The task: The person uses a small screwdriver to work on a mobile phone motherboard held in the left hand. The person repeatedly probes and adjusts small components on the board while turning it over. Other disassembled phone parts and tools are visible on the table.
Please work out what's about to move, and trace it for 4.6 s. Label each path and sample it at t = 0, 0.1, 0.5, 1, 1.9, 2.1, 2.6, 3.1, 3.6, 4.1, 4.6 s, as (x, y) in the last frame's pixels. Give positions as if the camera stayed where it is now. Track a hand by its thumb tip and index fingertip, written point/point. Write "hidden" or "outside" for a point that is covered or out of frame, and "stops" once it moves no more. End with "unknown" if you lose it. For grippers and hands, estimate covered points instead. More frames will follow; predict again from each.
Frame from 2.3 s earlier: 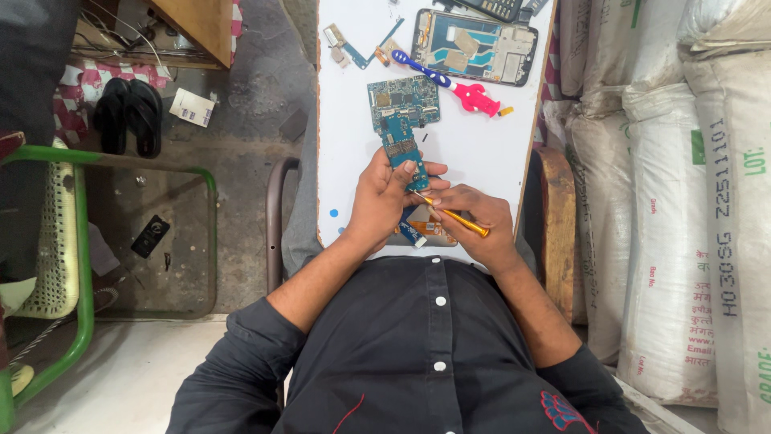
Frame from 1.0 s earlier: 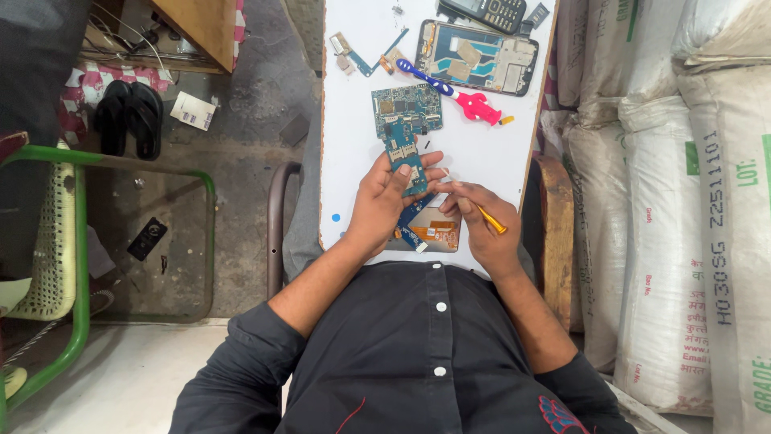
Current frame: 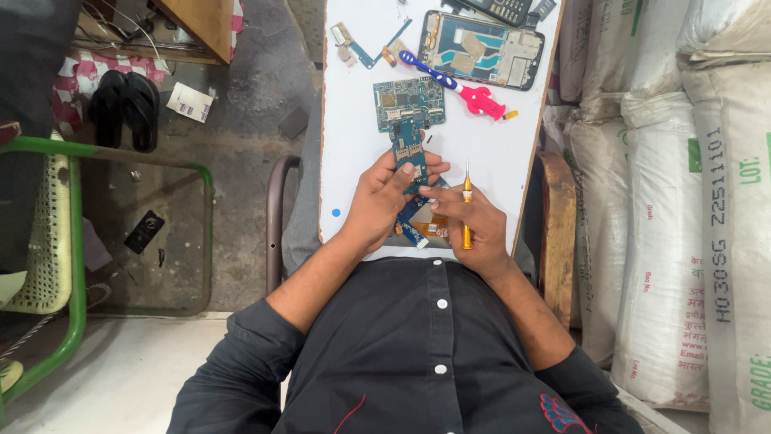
narrow teal phone motherboard: (410, 154) (409, 155) (409, 156) (411, 155) (404, 154) (401, 156) (394, 163) (394, 174) (397, 188) (397, 174) (400, 178)
small gold screwdriver: (467, 210) (467, 209) (466, 204) (462, 206) (481, 206) (484, 203) (472, 213) (461, 213) stops
left hand: (409, 162)/(426, 139) (410, 161)/(427, 140) (410, 161)/(425, 140) (410, 162)/(428, 147) (409, 161)/(423, 141) (405, 164)/(415, 143) (409, 174)/(409, 160) (416, 187)/(408, 174) (420, 192)/(411, 180) (411, 175)/(409, 170) (398, 157)/(420, 165)
right hand: (449, 211)/(435, 205) (449, 208)/(436, 203) (450, 206)/(437, 203) (450, 212)/(438, 211) (462, 208)/(449, 197) (473, 208)/(460, 177) (484, 223)/(451, 190) (447, 206)/(442, 190) (447, 197)/(445, 175) (449, 198)/(445, 181) (450, 199)/(446, 182)

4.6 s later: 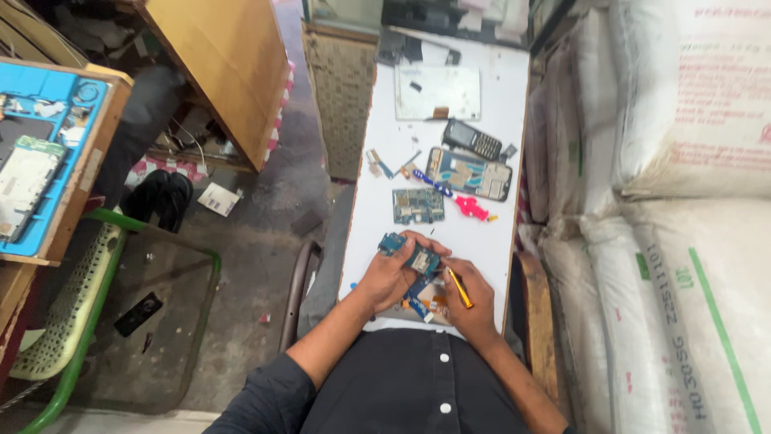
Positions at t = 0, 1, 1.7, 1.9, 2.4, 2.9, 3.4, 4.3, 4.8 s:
small gold screwdriver: (457, 282) (468, 274) (467, 272) (465, 269) (464, 267) (467, 267) (464, 269) (473, 265) (474, 265)
left hand: (409, 237)/(425, 245) (410, 235)/(431, 245) (414, 239)/(416, 247) (423, 250)/(418, 244) (422, 250)/(418, 250) (403, 231)/(418, 243) (392, 238)/(415, 240) (417, 238)/(424, 251) (430, 247)/(433, 260)
right hand: (447, 273)/(444, 260) (446, 275)/(444, 264) (432, 284)/(440, 262) (431, 279)/(440, 264) (439, 273)/(438, 269) (439, 274)/(442, 264) (435, 276)/(438, 264) (443, 277)/(448, 273) (442, 280)/(452, 277)

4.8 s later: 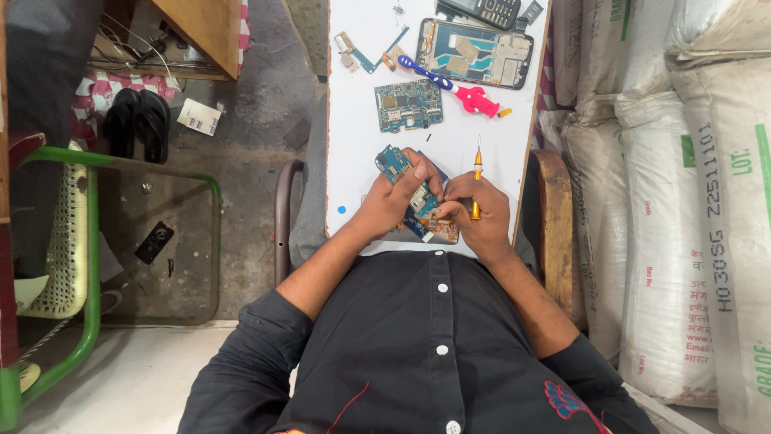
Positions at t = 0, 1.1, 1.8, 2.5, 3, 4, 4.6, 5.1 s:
narrow teal phone motherboard: (407, 181) (405, 174) (386, 168) (394, 168) (392, 173) (392, 176) (392, 170) (392, 166)
small gold screwdriver: (477, 182) (486, 182) (475, 189) (477, 197) (480, 201) (476, 203) (468, 204) (461, 202)
left hand: (422, 166)/(426, 180) (428, 178)/(429, 155) (365, 155)/(420, 148) (423, 182)/(426, 157) (421, 182)/(424, 168) (420, 186)/(425, 173) (419, 178)/(430, 166) (417, 171)/(430, 162)
right hand: (438, 203)/(451, 198) (472, 186)/(464, 163) (505, 188)/(459, 174) (484, 193)/(466, 184) (477, 195)/(463, 193) (477, 196)/(460, 196) (465, 194)/(450, 196) (457, 192)/(444, 193)

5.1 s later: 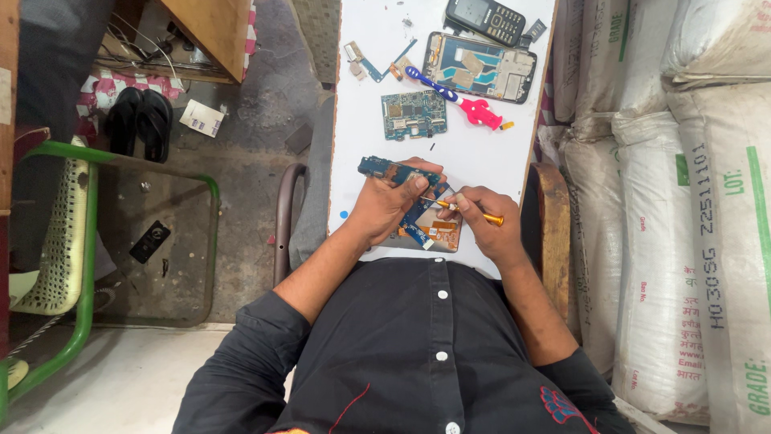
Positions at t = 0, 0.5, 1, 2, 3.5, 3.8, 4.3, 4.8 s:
small gold screwdriver: (465, 211) (464, 209) (466, 212) (483, 203) (473, 209) (477, 207) (479, 205) (474, 210)
right hand: (461, 201)/(448, 202) (462, 198)/(449, 199) (463, 201)/(450, 202) (489, 193)/(468, 195) (475, 203)/(458, 204) (481, 199)/(462, 202) (483, 194)/(465, 198) (473, 201)/(459, 203)

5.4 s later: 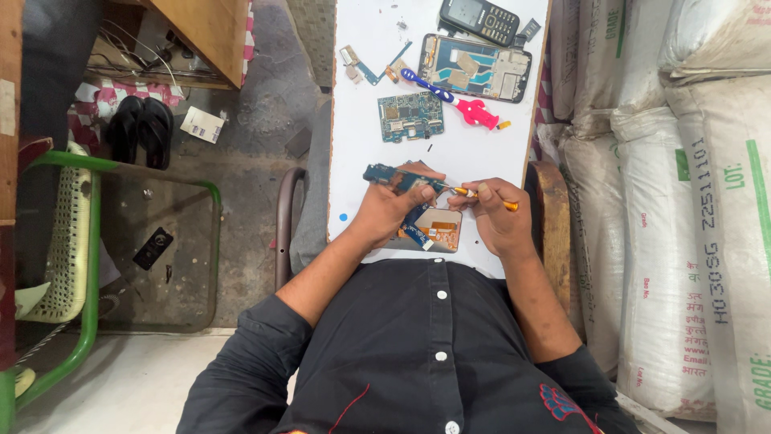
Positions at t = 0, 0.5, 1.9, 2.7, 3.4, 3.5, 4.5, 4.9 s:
small gold screwdriver: (482, 198) (472, 208) (481, 203) (478, 204) (475, 205) (476, 206) (470, 209) (465, 208)
left hand: (433, 190)/(440, 180) (424, 182)/(434, 171) (430, 188)/(438, 178) (427, 187)/(435, 174) (426, 188)/(432, 175) (426, 188)/(431, 175) stops
right hand: (486, 190)/(466, 190) (472, 199)/(457, 203) (486, 191)/(468, 195) (483, 197)/(464, 198) (477, 195)/(461, 200) (476, 196)/(461, 201) (468, 203)/(455, 203) (460, 200)/(449, 202)

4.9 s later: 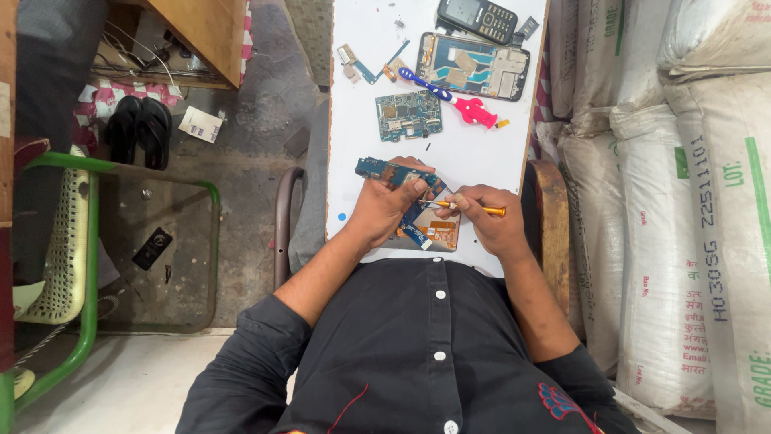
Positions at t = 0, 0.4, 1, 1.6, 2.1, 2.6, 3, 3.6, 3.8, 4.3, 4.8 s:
small gold screwdriver: (465, 207) (463, 207) (472, 205) (460, 210) (456, 220) (459, 220) (475, 209) (471, 204) (477, 206) (480, 202) (494, 197)
right hand: (460, 200)/(449, 202) (458, 197)/(450, 199) (469, 196)/(457, 197) (451, 201)/(445, 193) (445, 209)/(445, 202) (447, 208)/(447, 194) (468, 198)/(467, 186) (461, 198)/(465, 185) (464, 199)/(466, 182) (467, 195)/(472, 178) (470, 206)/(480, 181)

